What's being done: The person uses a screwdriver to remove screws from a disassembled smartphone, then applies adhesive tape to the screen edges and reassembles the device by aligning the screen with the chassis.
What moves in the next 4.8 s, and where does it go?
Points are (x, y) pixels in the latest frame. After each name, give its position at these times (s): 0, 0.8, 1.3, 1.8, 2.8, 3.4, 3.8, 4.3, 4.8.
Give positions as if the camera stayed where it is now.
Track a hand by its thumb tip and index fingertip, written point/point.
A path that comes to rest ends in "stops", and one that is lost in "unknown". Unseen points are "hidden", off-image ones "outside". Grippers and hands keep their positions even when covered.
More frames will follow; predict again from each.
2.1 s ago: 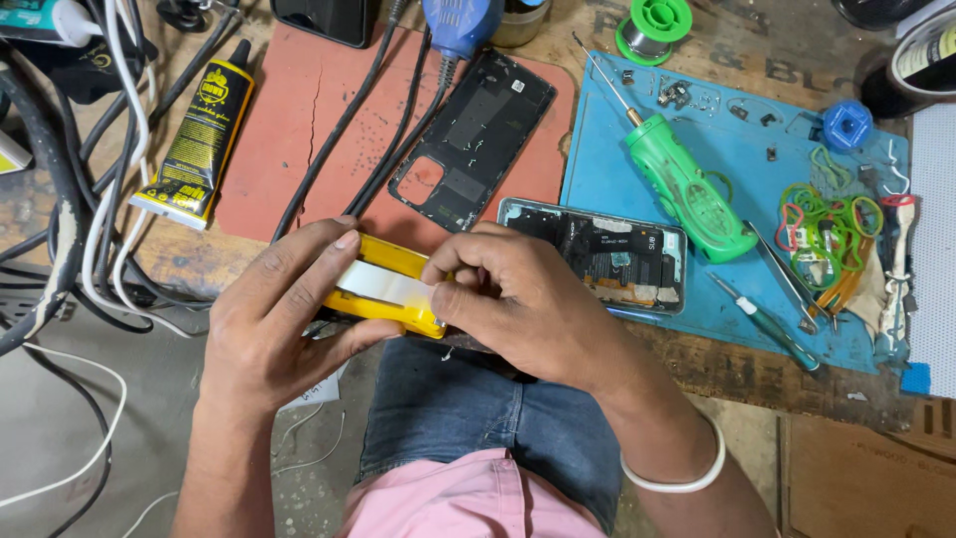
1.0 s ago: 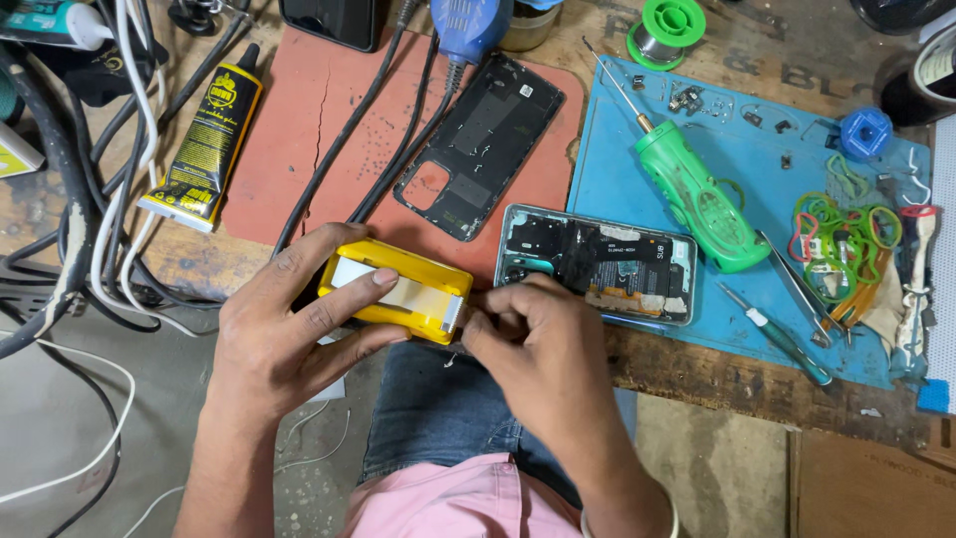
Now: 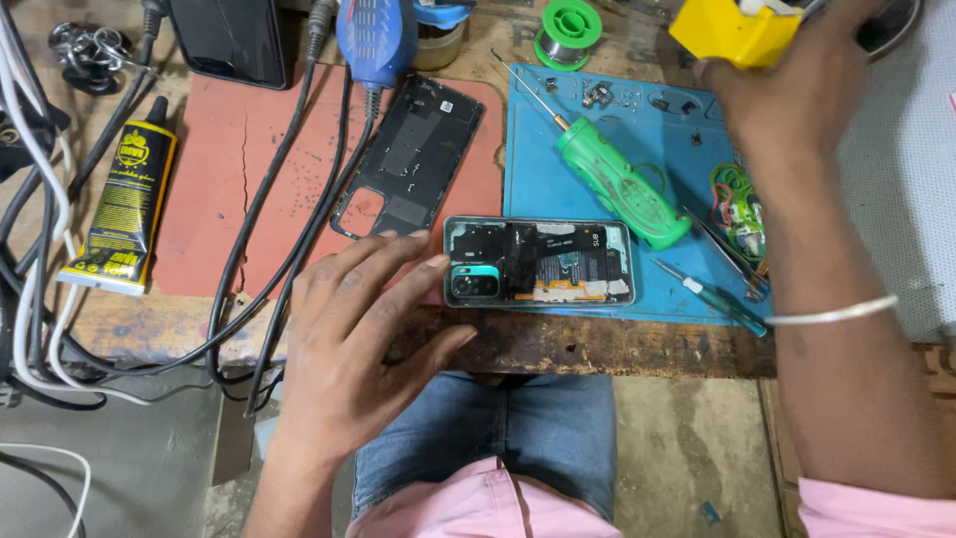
yellow tape dispenser: (735, 30) (713, 59) stops
small piece of translucent tape: hidden hidden (537, 406) (542, 193) (643, 226) (609, 354) (608, 353) (608, 350) (545, 305)
smartphone without back cover: (539, 263) (539, 263) (539, 263) (535, 263) (559, 310) (556, 327) (552, 329) (551, 333) (521, 308)
left hand: (467, 334)/(435, 253) (516, 402)/(505, 348) (523, 412)/(515, 389) (457, 352)/(419, 296) (552, 346)/(458, 204) (569, 349)/(527, 255) (575, 362)/(534, 272) (577, 369)/(537, 290) (516, 316)/(459, 216)
right hand: (706, 76)/outside (565, 410)/(538, 359) (553, 416)/(567, 398) (549, 318)/(564, 215) (567, 382)/(646, 250) (651, 386)/(628, 370) (638, 374)/(621, 374) (620, 369)/(622, 380) (591, 402)/(602, 355)

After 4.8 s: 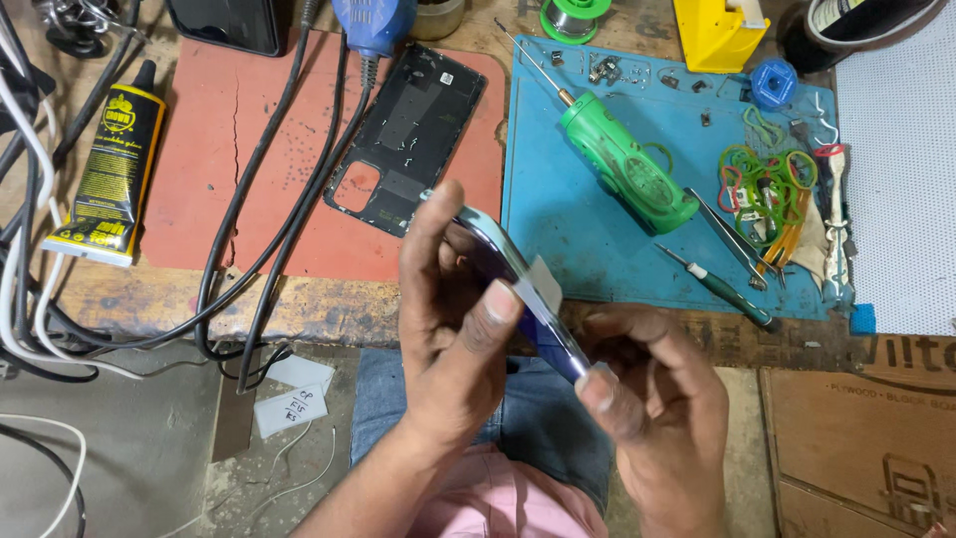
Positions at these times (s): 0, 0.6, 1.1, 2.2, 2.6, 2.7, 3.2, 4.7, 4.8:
small piece of translucent tape: (541, 287) (482, 205) hidden hidden hidden hidden hidden hidden hidden
smartphone without back cover: (515, 291) (505, 258) (533, 265) (462, 170) (464, 166) (470, 169) (492, 176) (328, 143) (337, 147)
left hand: (511, 298)/(452, 194) (464, 214)/(359, 128) (599, 312)/(720, 358) (534, 241)/(385, 94) (548, 245)/(386, 95) (551, 248)/(389, 97) (551, 228)/(403, 86) (384, 196)/(259, 92) (392, 208)/(272, 104)
right hand: (586, 387)/(598, 339) (566, 372)/(605, 333) (642, 337)/(708, 293) (557, 305)/(574, 259) (557, 300)/(579, 249) (560, 299)/(578, 247) (546, 288)/(559, 244) (441, 125)/(451, 88) (471, 181)/(472, 140)

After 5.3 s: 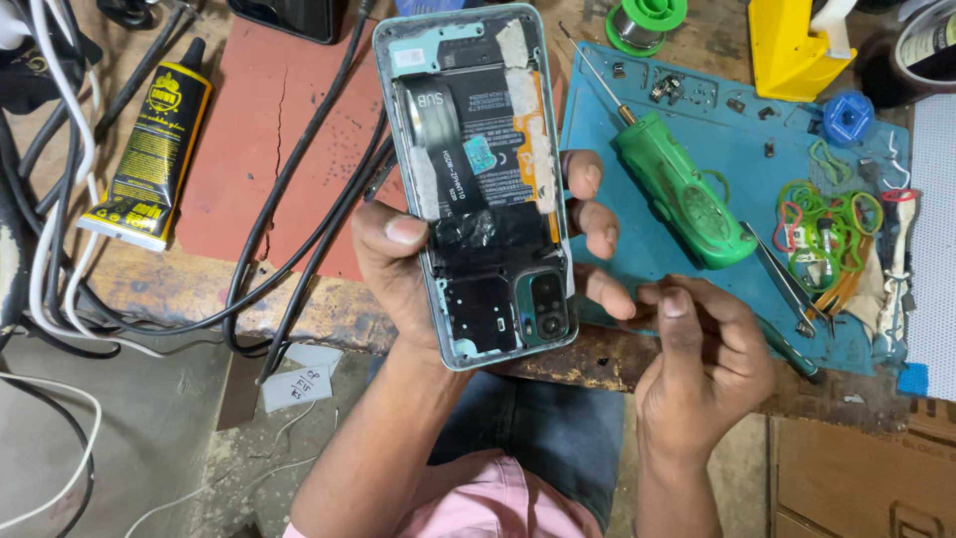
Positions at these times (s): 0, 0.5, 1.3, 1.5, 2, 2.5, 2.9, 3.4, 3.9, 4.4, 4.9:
smartphone without back cover: (475, 187) (486, 189) (517, 192) (551, 181) (571, 184) (584, 190) (625, 215) (637, 249) (610, 307) (593, 288) (561, 199)
left hand: (410, 233)/(530, 150) (424, 247)/(544, 143) (480, 175)/(537, 141) (576, 203)/(504, 100) (629, 221)/(515, 91) (647, 234)/(539, 84) (675, 268)/(596, 111) (625, 336)/(634, 154) (573, 392)/(663, 216) (557, 341)/(645, 135) (620, 281)/(510, 130)
right hand: (683, 302)/(682, 292) (666, 314)/(664, 309) (660, 319)/(664, 307) (626, 332)/(645, 305) (605, 329)/(626, 298) (598, 338)/(619, 304) (623, 303)/(704, 242) (743, 276)/(754, 238) (718, 332)/(715, 266) (677, 296)/(695, 245) (604, 349)/(636, 299)

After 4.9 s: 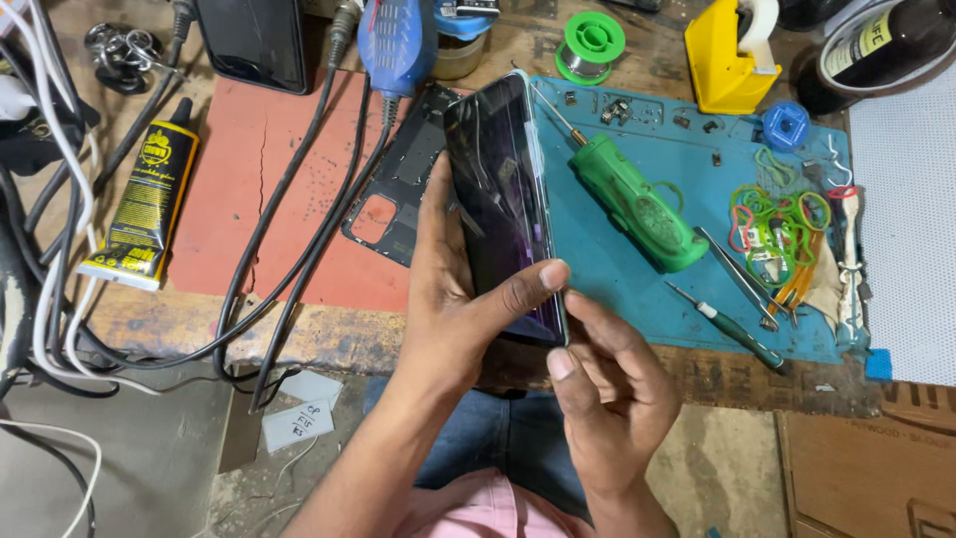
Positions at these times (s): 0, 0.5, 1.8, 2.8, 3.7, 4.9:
small piece of translucent tape: (535, 154) (572, 181) hidden hidden (612, 267) hidden
smartphone without back cover: (505, 212) (517, 231) (544, 237) (555, 241) (562, 242) (573, 250)
left hand: (558, 279)/(452, 156) (566, 300)/(453, 153) (560, 335)/(488, 161) (563, 339)/(496, 165) (566, 340)/(494, 167) (596, 331)/(490, 194)
right hand: (564, 348)/(587, 298) (553, 357)/(591, 285) (583, 303)/(610, 244) (597, 277)/(663, 189) (603, 279)/(708, 210) (617, 264)/(714, 211)

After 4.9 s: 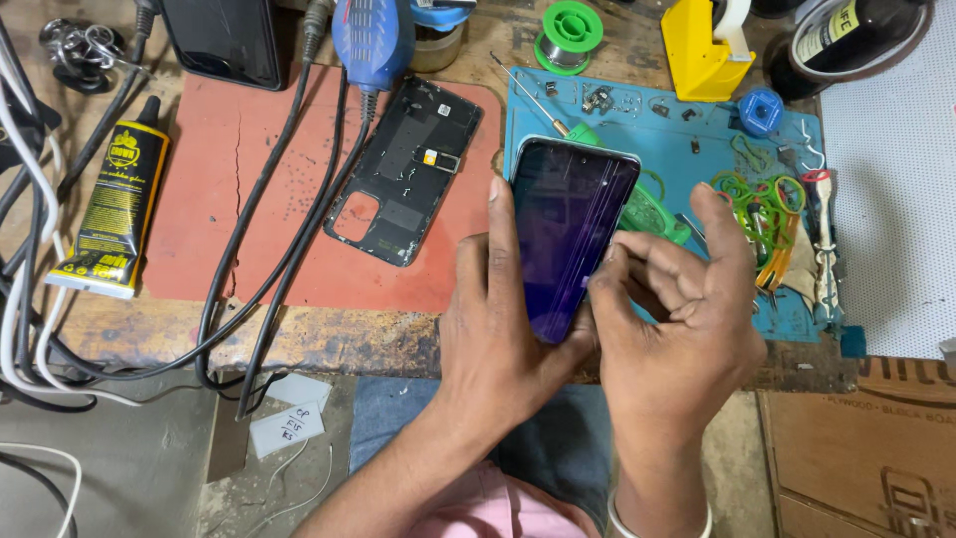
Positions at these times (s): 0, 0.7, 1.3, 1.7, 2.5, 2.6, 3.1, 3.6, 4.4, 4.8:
small piece of translucent tape: hidden hidden (621, 236) (633, 241) (658, 251) (650, 248) (640, 250) (647, 253) (645, 266) (637, 274)
smartphone without back cover: (565, 242) (565, 238) (567, 241) (548, 235) (592, 254) (583, 251) (578, 251) (582, 257) stops
left hand: (589, 323)/(481, 189) (586, 312)/(477, 183) (575, 321)/(471, 183) (568, 319)/(455, 176) (585, 344)/(495, 189) (586, 345)/(496, 178) (581, 343)/(491, 182) (584, 353)/(499, 183) (569, 370)/(506, 187) (568, 366)/(494, 187)
right hand: (608, 255)/(701, 199) (610, 250)/(696, 190) (617, 246)/(676, 194) (616, 247)/(675, 196) (655, 245)/(712, 185) (663, 247)/(704, 186) (627, 283)/(665, 203) (625, 286)/(677, 201) (633, 274)/(675, 187) (649, 270)/(686, 190)

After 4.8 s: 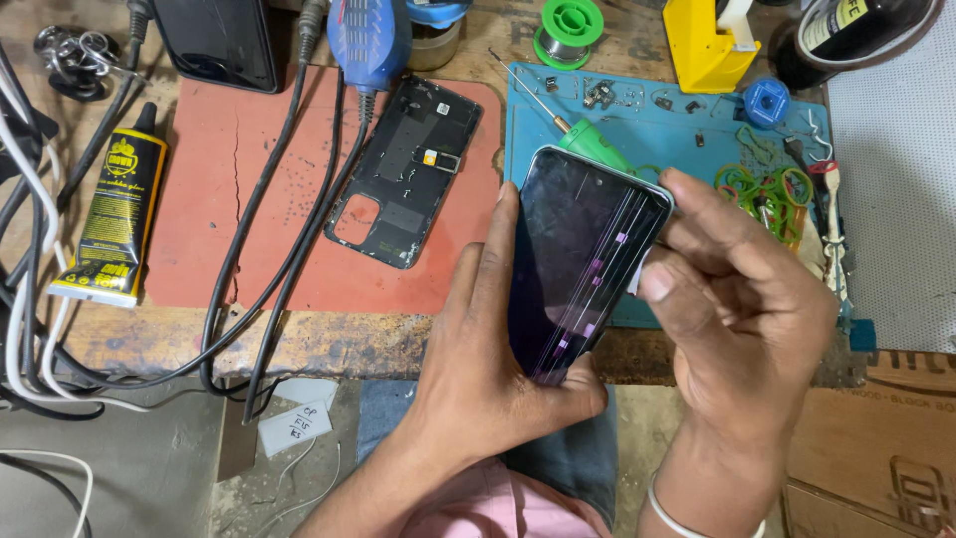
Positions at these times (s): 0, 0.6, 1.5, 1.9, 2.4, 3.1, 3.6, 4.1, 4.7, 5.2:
small piece of translucent tape: (638, 273) (641, 277) (645, 282) (648, 270) (653, 267) (659, 308) (664, 302) (656, 292) (518, 183) (553, 205)
smartphone without back cover: (580, 265) (570, 256) (575, 276) (578, 275) (578, 277) (598, 291) (601, 285) (593, 276) (511, 258) (523, 270)
left hand: (569, 367)/(490, 186) (568, 351)/(468, 200) (568, 379)/(482, 202) (569, 373)/(482, 195) (568, 378)/(482, 197) (578, 389)/(506, 207) (577, 391)/(519, 199) (571, 385)/(533, 191) (447, 269)/(569, 228) (504, 302)/(571, 245)
right hand: (650, 270)/(688, 187) (633, 266)/(649, 242) (669, 285)/(689, 196) (634, 290)/(681, 195) (639, 288)/(689, 210) (671, 283)/(712, 203) (706, 248)/(707, 218) (714, 231)/(686, 191) (588, 213)/(594, 161) (698, 165)/(606, 162)

